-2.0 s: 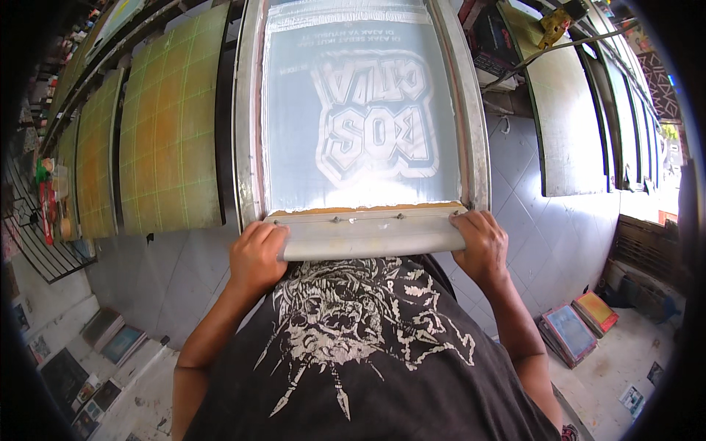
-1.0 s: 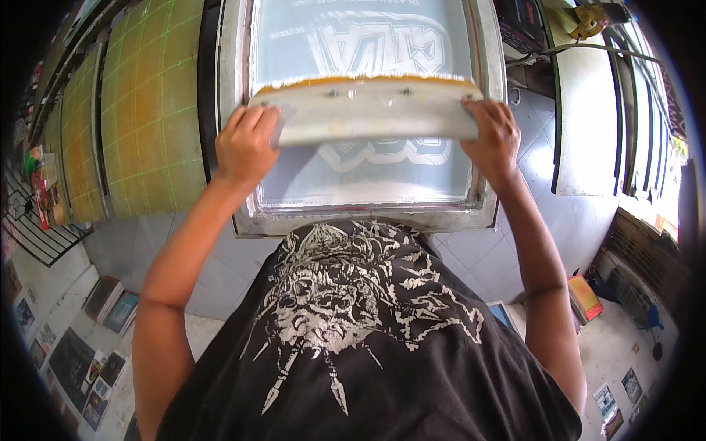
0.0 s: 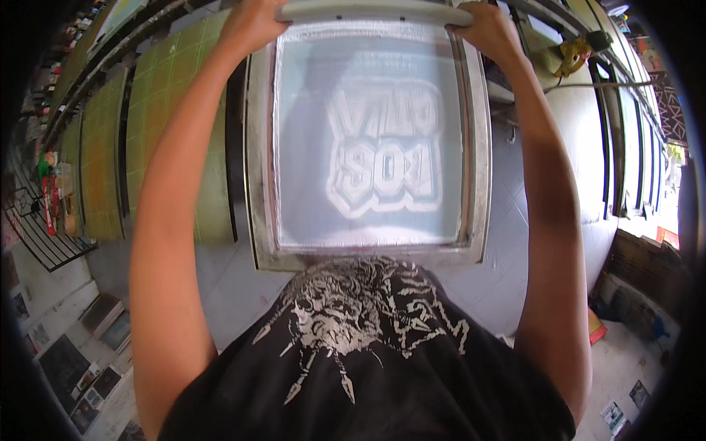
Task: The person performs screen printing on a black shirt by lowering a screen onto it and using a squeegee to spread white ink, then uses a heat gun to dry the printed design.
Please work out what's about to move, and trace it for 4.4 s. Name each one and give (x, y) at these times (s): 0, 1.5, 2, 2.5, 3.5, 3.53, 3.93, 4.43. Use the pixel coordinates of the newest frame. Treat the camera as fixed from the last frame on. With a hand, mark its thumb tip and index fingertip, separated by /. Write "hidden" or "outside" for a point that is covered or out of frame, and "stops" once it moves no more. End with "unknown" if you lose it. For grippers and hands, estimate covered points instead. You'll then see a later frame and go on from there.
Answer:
metal squeegee with orange blade: (373, 11) (372, 242) (372, 242) (369, 252) (151, 246) (152, 245) (139, 243) (114, 239)
metal-framed printing screen: (368, 127) (368, 127) (367, 125) (370, 129) (130, 153) (129, 155) (123, 159) (109, 162)
left hand: (280, 26)/(277, 12) (292, 260)/(272, 241) (263, 219)/(259, 222) (252, 228)/(248, 228) (110, 243)/(118, 242) (110, 244)/(117, 243) (107, 234)/(113, 234) (91, 223)/(97, 223)
right hand: (449, 29)/(457, 12) (460, 254)/(477, 233) (488, 214)/(476, 219) (494, 228)/(483, 226) (187, 214)/(200, 211) (186, 214)/(200, 212) (178, 218)/(188, 213) (148, 223)/(157, 217)

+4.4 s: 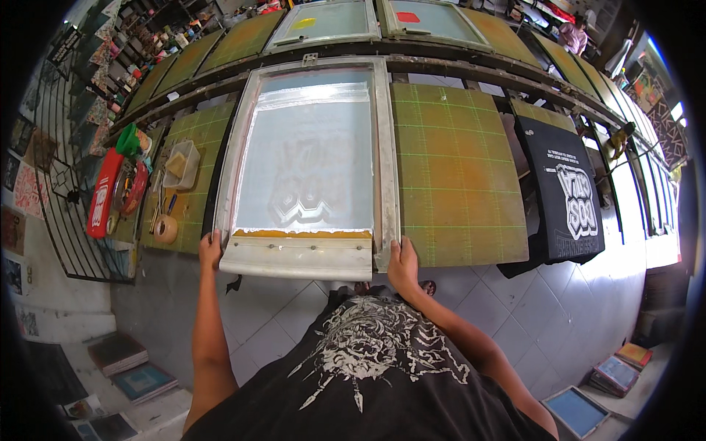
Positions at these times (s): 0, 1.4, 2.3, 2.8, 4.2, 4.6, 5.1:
metal squeegee with orange blade: (298, 255) (312, 248) stops
yellow and black heat gun: (619, 140) (619, 140) (619, 140) (619, 140) (592, 222) (597, 216) (594, 227)
left hand: (216, 228)/(218, 234) (228, 300)/(227, 298) (469, 295)/(467, 299) (515, 339)/(515, 343) (625, 221)/(617, 217) (630, 216)/(623, 216) (630, 231)/(618, 231)
right hand: (393, 241)/(396, 239) (518, 303)/(515, 285) (635, 241)/(630, 238) (620, 148)/(613, 150) (628, 212)/(623, 220) (651, 246)/(652, 244) (629, 249)/(628, 234)

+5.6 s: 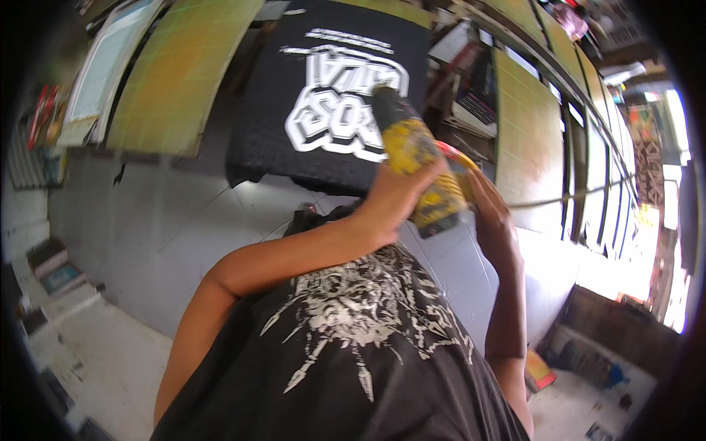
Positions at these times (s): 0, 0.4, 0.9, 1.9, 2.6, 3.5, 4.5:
yellow and black heat gun: (416, 158) (363, 151) (367, 149) (455, 155) (432, 146) (421, 121) (419, 122)
left hand: (440, 159)/(435, 161) (394, 153)/(388, 143) (401, 180)/(381, 139) (282, 150)/(267, 137) (290, 150)/(272, 127) (291, 148)/(278, 125) (289, 146)/(278, 124)
right hand: (480, 207)/(472, 171) (434, 191)/(438, 153) (432, 187)/(426, 155) (469, 187)/(475, 151) (433, 171)/(430, 135) (407, 159)/(404, 117) (405, 161)/(402, 123)

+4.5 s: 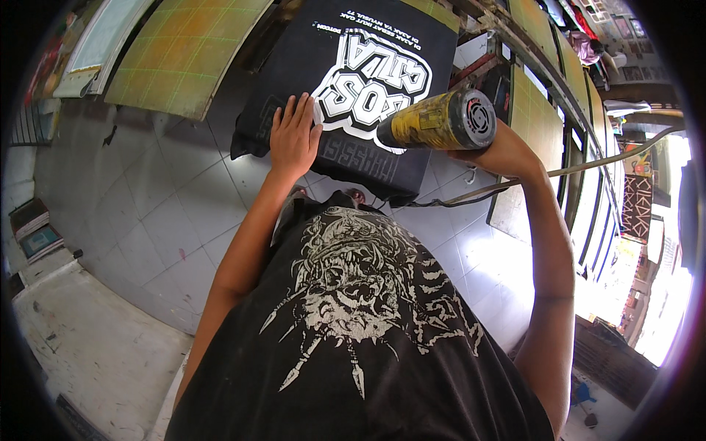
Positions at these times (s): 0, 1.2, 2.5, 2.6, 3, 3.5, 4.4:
yellow and black heat gun: (437, 122) hidden (448, 139) (452, 140) (457, 144) (457, 144) (443, 131)
left hand: (318, 125)/(310, 99) (319, 125)/(310, 98) (317, 125)/(309, 98) (316, 125)/(308, 97) (308, 121)/(300, 94) (278, 118)/(272, 91) (236, 251)/(230, 245)

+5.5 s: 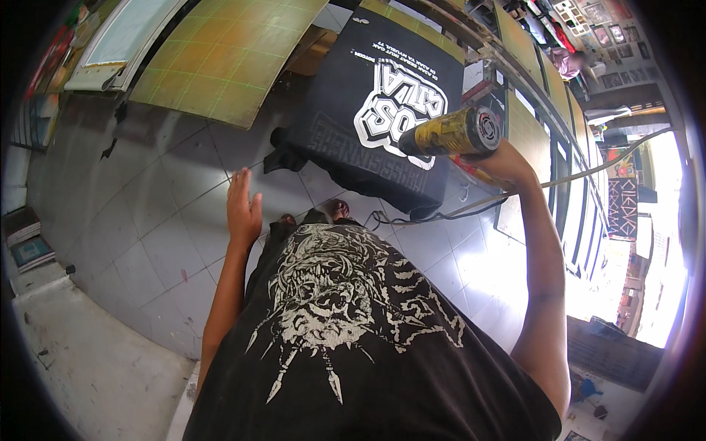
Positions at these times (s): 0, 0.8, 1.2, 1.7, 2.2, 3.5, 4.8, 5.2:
yellow and black heat gun: (452, 133) (436, 127) (436, 120) (435, 120) (428, 123) (409, 110) (409, 95) (419, 96)
left hand: (258, 194)/(247, 171) (324, 145)/(317, 119) (326, 141)/(321, 117) (327, 142)/(322, 119) (326, 141)/(322, 119) (325, 137)/(321, 114) (333, 128)/(328, 105) (339, 127)/(334, 105)
right hand: (464, 165)/(460, 137) (453, 157)/(447, 130) (449, 153)/(445, 125) (447, 154)/(443, 126) (442, 156)/(437, 129) (424, 140)/(419, 109) (420, 123)/(414, 98) (428, 125)/(424, 100)

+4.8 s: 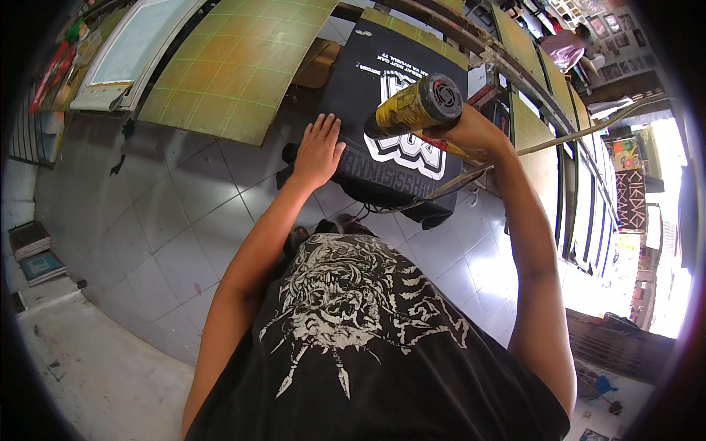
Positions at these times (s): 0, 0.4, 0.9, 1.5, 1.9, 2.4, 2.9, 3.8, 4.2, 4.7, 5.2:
yellow and black heat gun: (415, 108) (425, 109) (424, 107) (431, 109) (435, 108) (427, 102) (433, 110) (444, 121) (452, 124) (459, 130) (464, 132)
left hand: (342, 142)/(336, 120) (347, 141)/(341, 119) (350, 135)/(348, 112) (350, 132)/(350, 110) (356, 129)/(356, 108) (352, 127)/(351, 107) (353, 129)/(354, 108) (362, 129)/(363, 110) (357, 128)/(358, 107) (356, 128)/(356, 106) (363, 135)/(364, 111)
right hand: (428, 137)/(420, 111) (436, 138)/(430, 113) (432, 138)/(429, 114) (440, 141)/(437, 119) (443, 135)/(439, 112) (433, 132)/(430, 107) (440, 139)/(438, 120) (450, 148)/(450, 128) (459, 149)/(459, 128) (465, 154)/(463, 135) (471, 157)/(470, 136)

